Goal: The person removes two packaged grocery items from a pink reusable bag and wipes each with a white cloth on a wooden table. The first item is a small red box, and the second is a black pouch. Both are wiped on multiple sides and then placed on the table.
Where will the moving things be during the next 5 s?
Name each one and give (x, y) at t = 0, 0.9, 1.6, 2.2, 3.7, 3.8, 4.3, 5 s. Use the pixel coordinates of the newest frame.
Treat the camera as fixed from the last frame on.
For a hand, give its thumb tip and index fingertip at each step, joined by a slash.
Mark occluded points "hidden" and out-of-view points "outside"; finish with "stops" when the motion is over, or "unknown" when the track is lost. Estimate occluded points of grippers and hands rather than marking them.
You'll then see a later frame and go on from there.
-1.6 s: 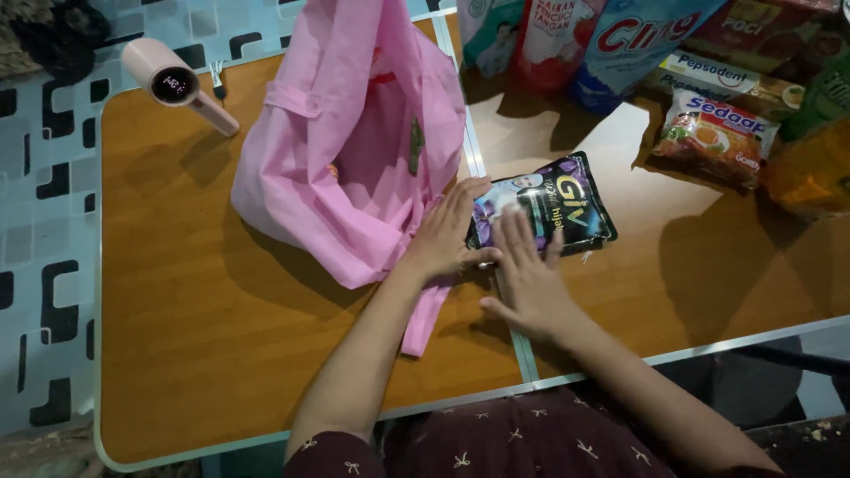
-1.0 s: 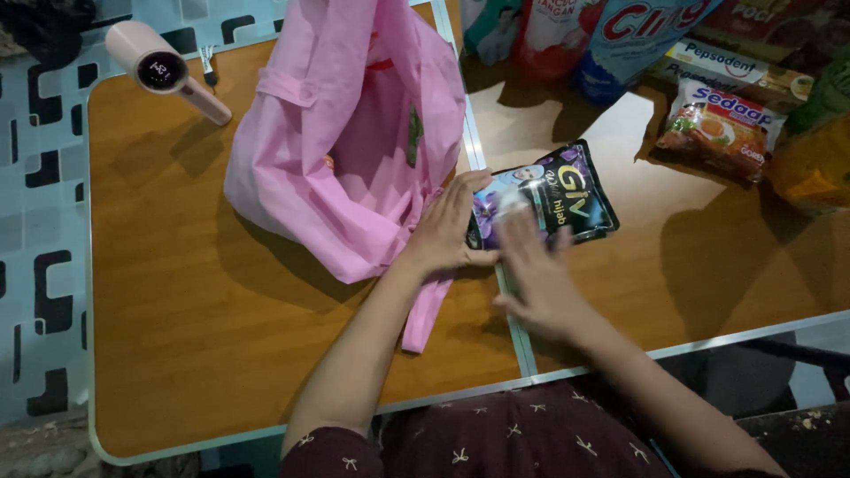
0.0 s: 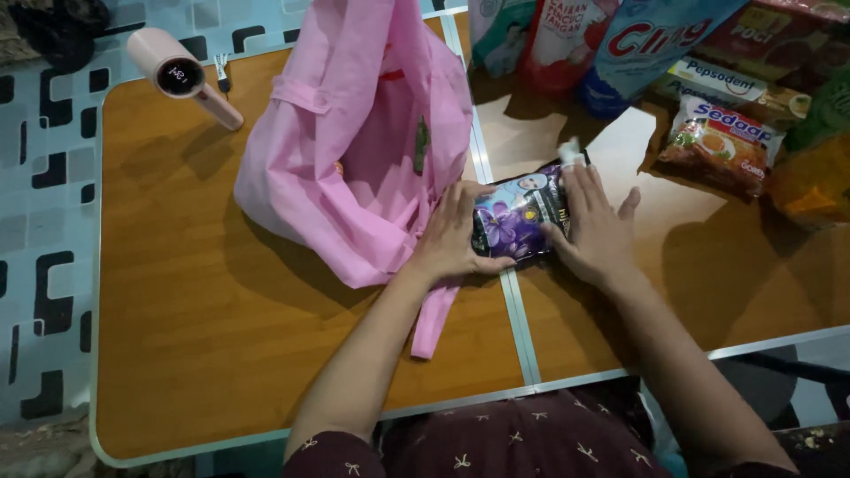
small white cloth: (572, 154) (495, 181) (499, 191) (518, 186) (599, 177) (590, 157) (596, 181) (588, 170)
left hand: (509, 267)/(491, 191) (498, 266)/(480, 199) (508, 261)/(482, 201) (510, 263)/(483, 200) (571, 251)/(564, 178) stops
right hand: (537, 224)/(565, 167) (470, 266)/(486, 195) (488, 268)/(496, 194) (496, 257)/(507, 185) (578, 243)/(588, 194) (570, 222)/(580, 174) (575, 247)/(588, 196) (566, 241)/(580, 189)

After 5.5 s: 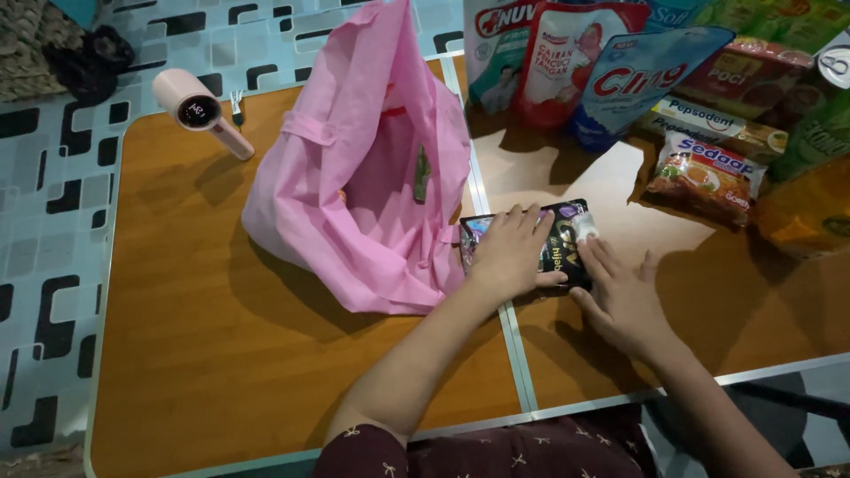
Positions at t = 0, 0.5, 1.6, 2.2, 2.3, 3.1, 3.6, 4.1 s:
black Giv soap pouch: (526, 248) (524, 250) (525, 251) (526, 250) (525, 250) (526, 255) (529, 259) (552, 265)
small white cloth: (584, 228) (581, 222) (568, 191) (574, 201) (573, 197) (576, 215) (588, 257) (638, 220)
left hand: (565, 280)/(552, 213) (562, 280)/(548, 212) (561, 284)/(552, 215) (557, 288)/(553, 216) (560, 287)/(551, 216) (563, 284)/(551, 218) (493, 319)/(518, 262) (514, 264)/(525, 247)
right hand: (568, 291)/(578, 244) (565, 285)/(576, 238) (555, 247)/(565, 207) (560, 257)/(568, 216) (558, 253)/(567, 212) (566, 280)/(575, 228) (583, 303)/(582, 276) (602, 218)/(615, 219)

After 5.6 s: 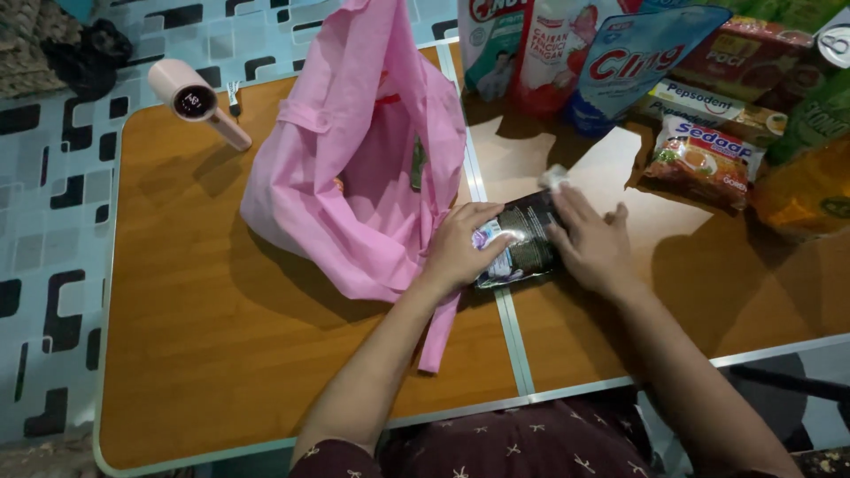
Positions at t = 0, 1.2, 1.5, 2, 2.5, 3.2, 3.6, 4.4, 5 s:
small white cloth: (554, 179) (548, 180) (516, 195) (550, 193) (548, 179) (561, 185) (572, 210) (563, 190) (559, 219)
left hand: (510, 242)/(506, 208) (508, 238)/(501, 210) (507, 238)/(502, 211) (540, 264)/(534, 217) (540, 274)/(539, 227) (540, 281)/(540, 232) (540, 282)/(542, 233) (541, 280)/(543, 234) (534, 288)/(535, 217)
right hand: (546, 229)/(553, 194) (539, 230)/(542, 194) (515, 254)/(512, 206) (554, 246)/(549, 210) (544, 230)/(546, 194) (548, 240)/(555, 200) (557, 265)/(562, 222) (553, 241)/(560, 200) (553, 277)/(554, 237)

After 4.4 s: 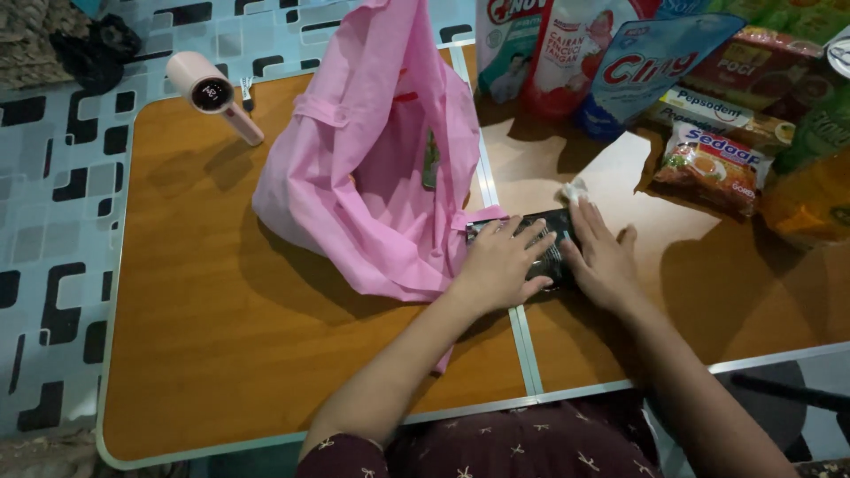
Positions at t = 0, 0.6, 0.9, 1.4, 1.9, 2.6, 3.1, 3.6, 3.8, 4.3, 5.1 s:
black Giv soap pouch: (529, 254) (534, 254) (524, 257) (528, 249) (529, 245) (509, 253) (518, 244) (528, 171) (519, 155) (523, 161) (531, 115)
small white cloth: (574, 193) (569, 222) (506, 232) (502, 222) (518, 212) (559, 188) (598, 181) (573, 254) (565, 246) (558, 245) (570, 198)
left hand: (550, 282)/(553, 236) (543, 290)/(546, 219) (502, 303)/(498, 221) (503, 297)/(489, 227) (513, 300)/(487, 220) (529, 305)/(553, 253) (557, 257)/(571, 238) (456, 136)/(469, 180) (449, 133)/(462, 172) (465, 124)/(488, 135) (504, 73)/(505, 76)
right hand: (562, 244)/(569, 203) (561, 280)/(563, 240) (494, 311)/(501, 249) (481, 307)/(493, 238) (486, 291)/(509, 222) (563, 231)/(556, 200) (616, 218)/(604, 192) (548, 227)/(537, 210) (569, 201)/(523, 194) (565, 198)/(534, 191) (591, 159)/(554, 160)

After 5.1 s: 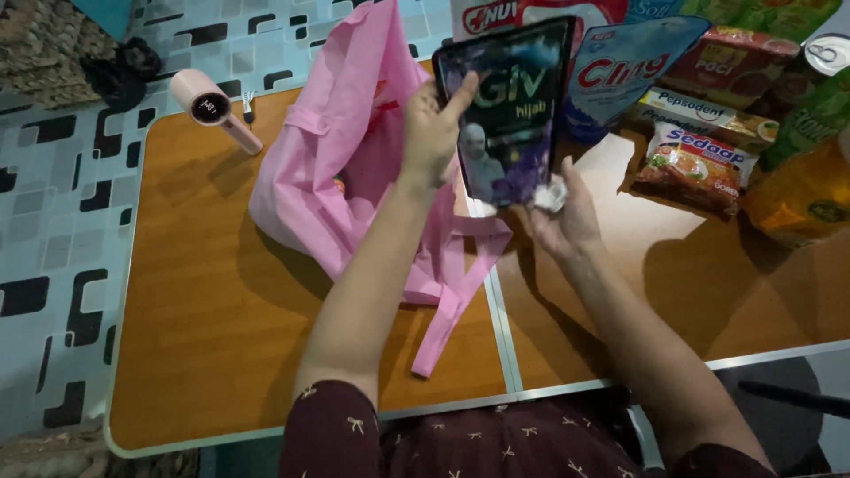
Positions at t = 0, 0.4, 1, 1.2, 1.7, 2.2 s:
black Giv soap pouch: (506, 117) (517, 95) (523, 108) (509, 101) (522, 101) (518, 95)
small white cloth: (550, 195) (537, 173) (535, 188) (535, 185) (526, 182) (525, 175)
left hand: (475, 77)/(478, 80) (493, 73)/(493, 61) (520, 115)/(503, 90) (493, 113)/(488, 96) (507, 110)/(502, 100) (509, 109)/(463, 62)
right hand: (567, 158)/(534, 160) (541, 164)/(537, 150) (537, 180)/(534, 166) (541, 183)/(536, 165) (532, 186)/(535, 162) (531, 183)/(526, 152)

